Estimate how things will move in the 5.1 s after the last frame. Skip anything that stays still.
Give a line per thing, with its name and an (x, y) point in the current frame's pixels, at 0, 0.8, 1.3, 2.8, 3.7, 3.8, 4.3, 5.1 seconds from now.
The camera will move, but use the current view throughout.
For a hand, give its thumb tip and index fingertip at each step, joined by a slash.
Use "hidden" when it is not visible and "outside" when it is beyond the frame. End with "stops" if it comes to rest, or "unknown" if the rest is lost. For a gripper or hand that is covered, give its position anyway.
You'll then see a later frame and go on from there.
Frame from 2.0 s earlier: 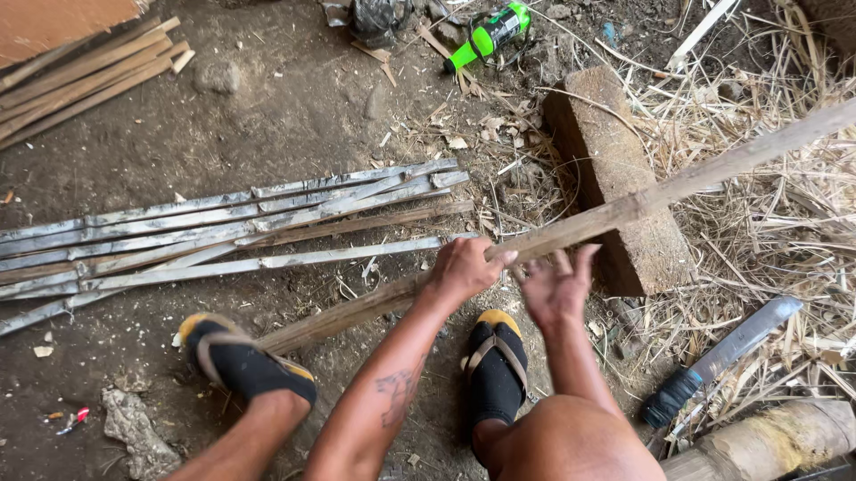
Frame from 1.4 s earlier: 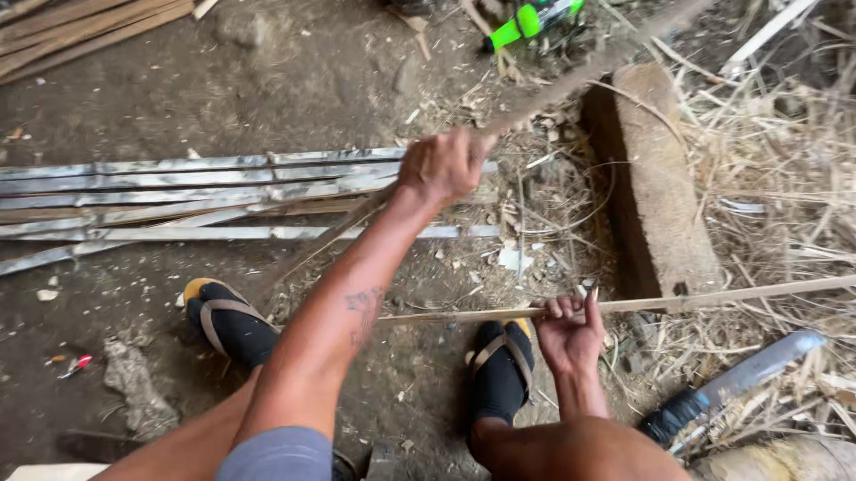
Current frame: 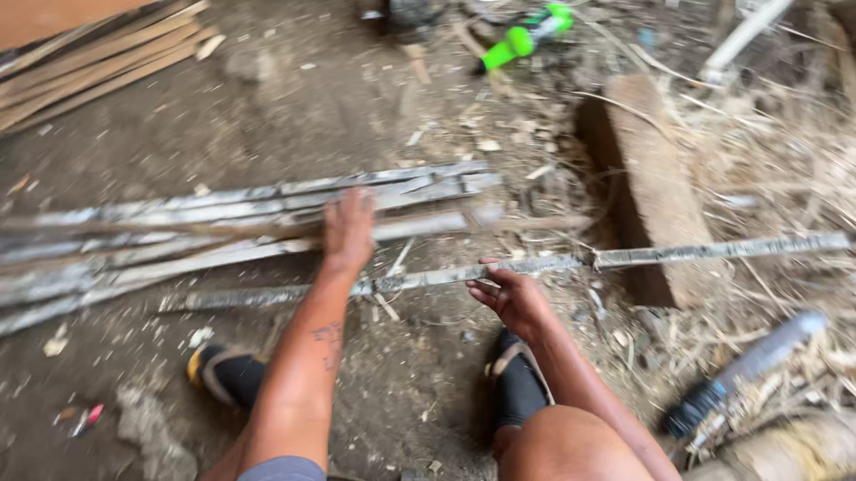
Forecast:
brown bamboo strip: (301, 230) (528, 229) stops
gray mottled bamboo strip: (515, 267) (694, 253) (694, 253) (778, 277) (791, 271) (788, 280) (780, 286) (794, 277)
machete with dark handle: (742, 371) (742, 371) (753, 400) (688, 302) (672, 307) (678, 319) (660, 310) (639, 305)
left hand: (370, 239)/(370, 182) (584, 279)/(622, 251) (781, 448)/(824, 418) (605, 291)/(584, 275) (557, 273)/(547, 268) (553, 278)/(541, 272) (547, 291)/(533, 284) (515, 270)/(510, 265)
right hand: (496, 268)/(486, 259) (736, 352)/(726, 343) (763, 425)/(825, 440) (726, 382)/(745, 380) (704, 391)/(714, 390) (716, 383)/(734, 387) (716, 370)/(727, 377) (707, 377)/(716, 384)

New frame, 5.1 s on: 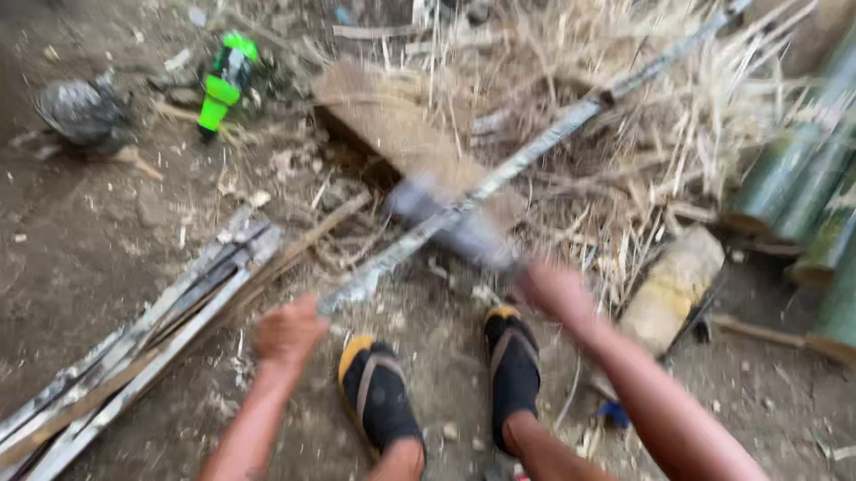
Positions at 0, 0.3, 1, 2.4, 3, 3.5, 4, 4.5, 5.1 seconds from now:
gray mottled bamboo strip: (522, 160) (505, 177) (416, 237) (367, 267) (329, 286) (346, 288) (330, 313) (322, 308) (335, 315)
machete with dark handle: (471, 240) (512, 222) (532, 202) (500, 214) (497, 212) (505, 220) (502, 231) (513, 212) (465, 283)
left hand: (319, 311)/(312, 311) (377, 279)/(360, 273) (296, 321)/(295, 321) (317, 324)/(308, 308) (336, 296)/(324, 299) (358, 300)/(343, 279) (331, 308)/(329, 303) (353, 303)/(340, 289) (349, 298)/(341, 301)
right hand: (516, 284)/(530, 282) (517, 272)/(532, 266) (545, 246)/(562, 240) (527, 266)/(546, 254) (515, 276)/(530, 276) (520, 269)/(541, 261) (530, 284)/(541, 277) (526, 272)/(545, 273) (506, 301)/(520, 281)

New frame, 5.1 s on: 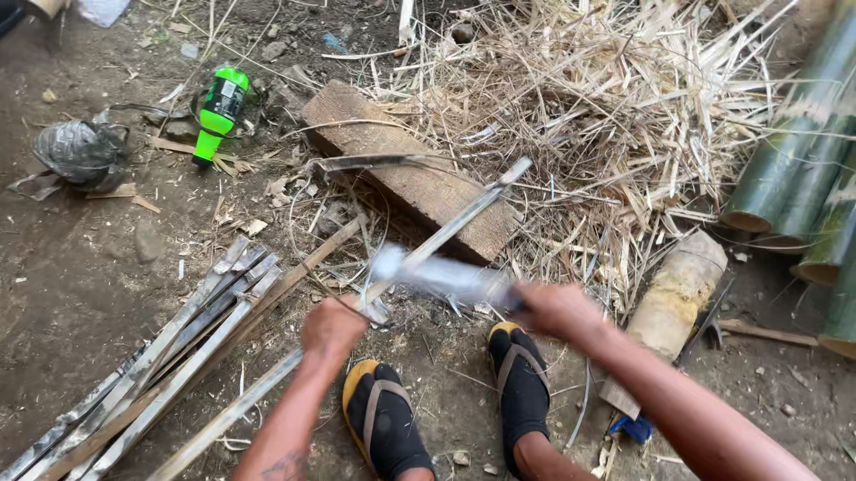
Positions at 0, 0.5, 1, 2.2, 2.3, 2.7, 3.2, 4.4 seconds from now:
gray mottled bamboo strip: (334, 321) (307, 318) (307, 333) (293, 344) (293, 344) (293, 344) (451, 232) (444, 235)
machete with dark handle: (468, 283) (522, 206) (558, 190) (521, 243) (529, 240) (543, 245) (553, 247) (460, 288)
thin peeled bamboo offcut: (368, 162) (368, 162) (368, 162) (373, 153) (369, 85) (612, 30) hidden hidden
left hand: (353, 301)/(345, 305) (325, 315)/(323, 319) (321, 324)/(313, 330) (362, 189)/(353, 188) (383, 133)/(367, 142) (493, 141)/(453, 164) (471, 211)/(457, 172) (397, 283)/(394, 292)
right hand: (510, 301)/(524, 280) (540, 264)/(558, 259) (574, 252)/(592, 254) (518, 289)/(531, 303) (523, 282)/(537, 298) (523, 290)/(533, 296) (528, 292)/(535, 300) (498, 299)/(523, 294)

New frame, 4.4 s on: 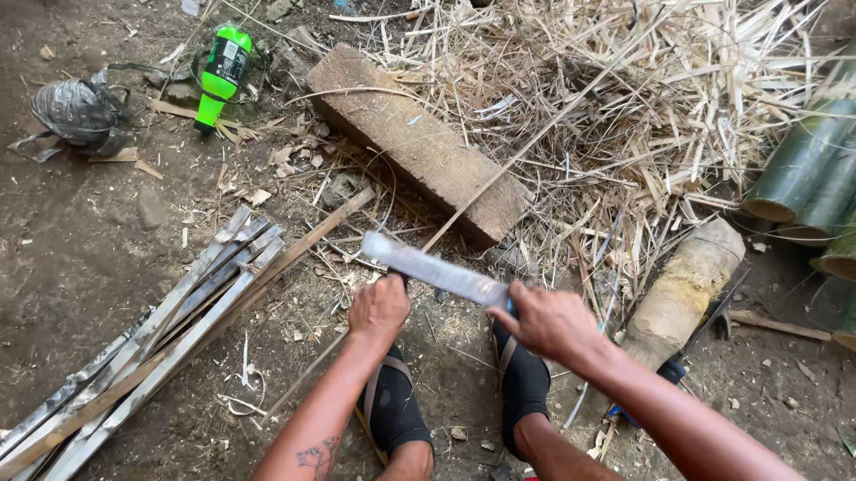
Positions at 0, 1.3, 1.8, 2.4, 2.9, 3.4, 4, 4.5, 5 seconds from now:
gray mottled bamboo strip: (448, 224) (457, 205) (464, 201) (469, 201) (454, 204) (416, 233) (413, 245) (423, 231) (380, 259)
machete with dark handle: (461, 279) (470, 259) (454, 269) (461, 259) (522, 201) (516, 195) (506, 207) (553, 175) (544, 190)
left hand: (399, 271)/(395, 281) (345, 301)/(333, 317) (360, 279)/(352, 292) (387, 267)/(382, 275) (348, 284)/(347, 295) (362, 292)/(357, 311) (362, 296)/(352, 311) (340, 323)/(320, 304) (376, 271)/(371, 274)
right hand: (500, 293)/(526, 288) (518, 279)/(540, 272) (494, 298)/(518, 294) (501, 290)/(519, 282) (530, 250)/(550, 264) (551, 230)/(575, 260) (519, 256)/(544, 266) (573, 217)/(596, 232) (561, 238)/(577, 241)

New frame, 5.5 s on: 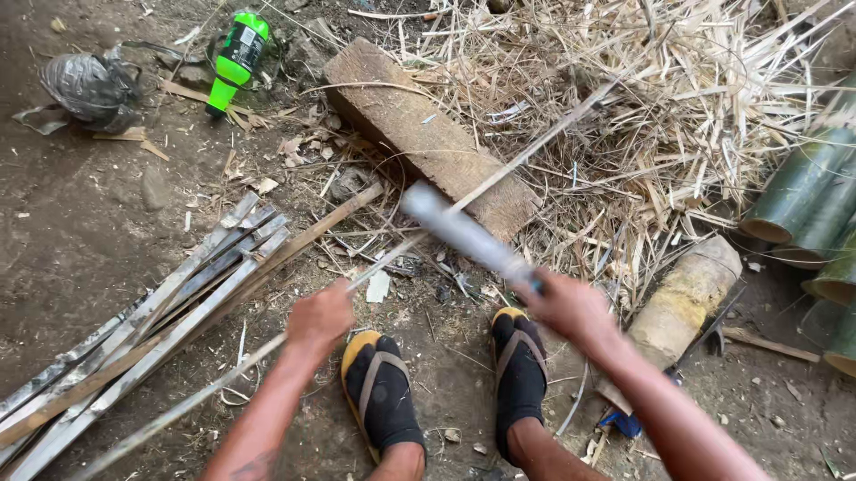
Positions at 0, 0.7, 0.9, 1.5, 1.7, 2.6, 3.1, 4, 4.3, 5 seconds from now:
gray mottled bamboo strip: (348, 286) (350, 296) (342, 299) (323, 311) (305, 325) (292, 326) (396, 275) (378, 289) (360, 296) (359, 299)
machete with dark handle: (484, 247) (497, 227) (469, 243) (484, 244) (600, 172) (584, 179) (491, 241) (503, 237) (573, 191) (542, 199)
left hand: (338, 292)/(337, 298) (379, 282)/(367, 299) (395, 269)/(385, 285) (332, 312)/(324, 324) (311, 327)/(305, 337) (296, 326)/(294, 321) (401, 277)/(395, 283) (371, 299)/(369, 296) (349, 305)/(349, 298) (401, 247)/(391, 271)
right hand: (521, 284)/(535, 272) (531, 260)/(551, 260) (495, 291)/(521, 294) (537, 272)/(555, 266) (597, 218)/(615, 235) (590, 224)/(606, 244) (515, 286)/(535, 301) (530, 283)/(550, 288) (575, 240)/(593, 252) (554, 240)/(578, 258)

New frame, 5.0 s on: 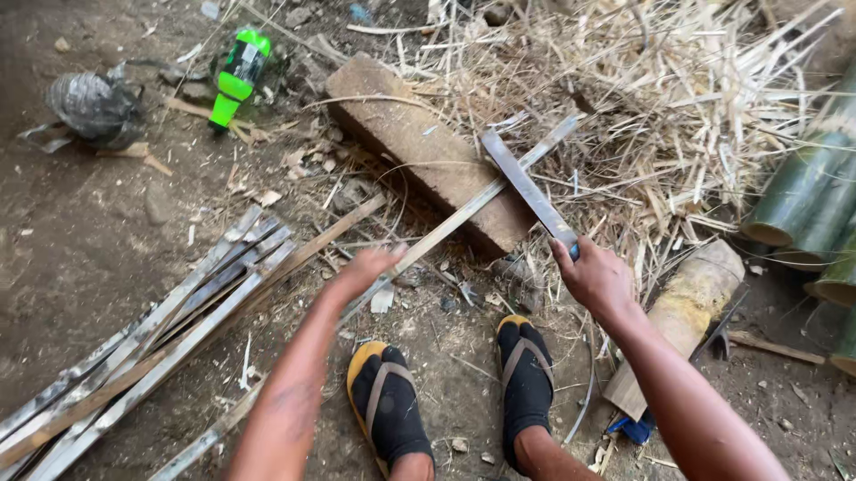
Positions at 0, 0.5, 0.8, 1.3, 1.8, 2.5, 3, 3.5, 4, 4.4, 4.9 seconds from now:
gray mottled bamboo strip: (358, 305) (320, 335) (315, 334) (309, 337) (385, 125) (424, 238) (431, 223) (407, 269) (373, 276) (345, 290) (323, 311)
machete with dark handle: (539, 203) (544, 202) (548, 206) (563, 234) (579, 252) (559, 225) (562, 222) (558, 222) (494, 239) (539, 210) (540, 216)
left hand: (399, 252)/(390, 276) (355, 309)/(352, 310) (341, 315)/(340, 314) (356, 309)/(344, 323) (501, 302)/(493, 261) (318, 319)/(313, 321) (436, 232)/(428, 215) (417, 274)/(404, 273) (380, 278)/(377, 285) (356, 295)/(350, 301) (343, 292)/(336, 302)
right hand: (552, 243)/(575, 261) (555, 245)/(573, 264) (559, 252)/(577, 272) (557, 263)/(596, 244) (509, 285)/(511, 303) (555, 275)/(588, 260) (576, 286)/(593, 258) (563, 299)/(582, 273) (512, 295)/(535, 290) (543, 266)/(564, 268) (561, 261)/(572, 267)

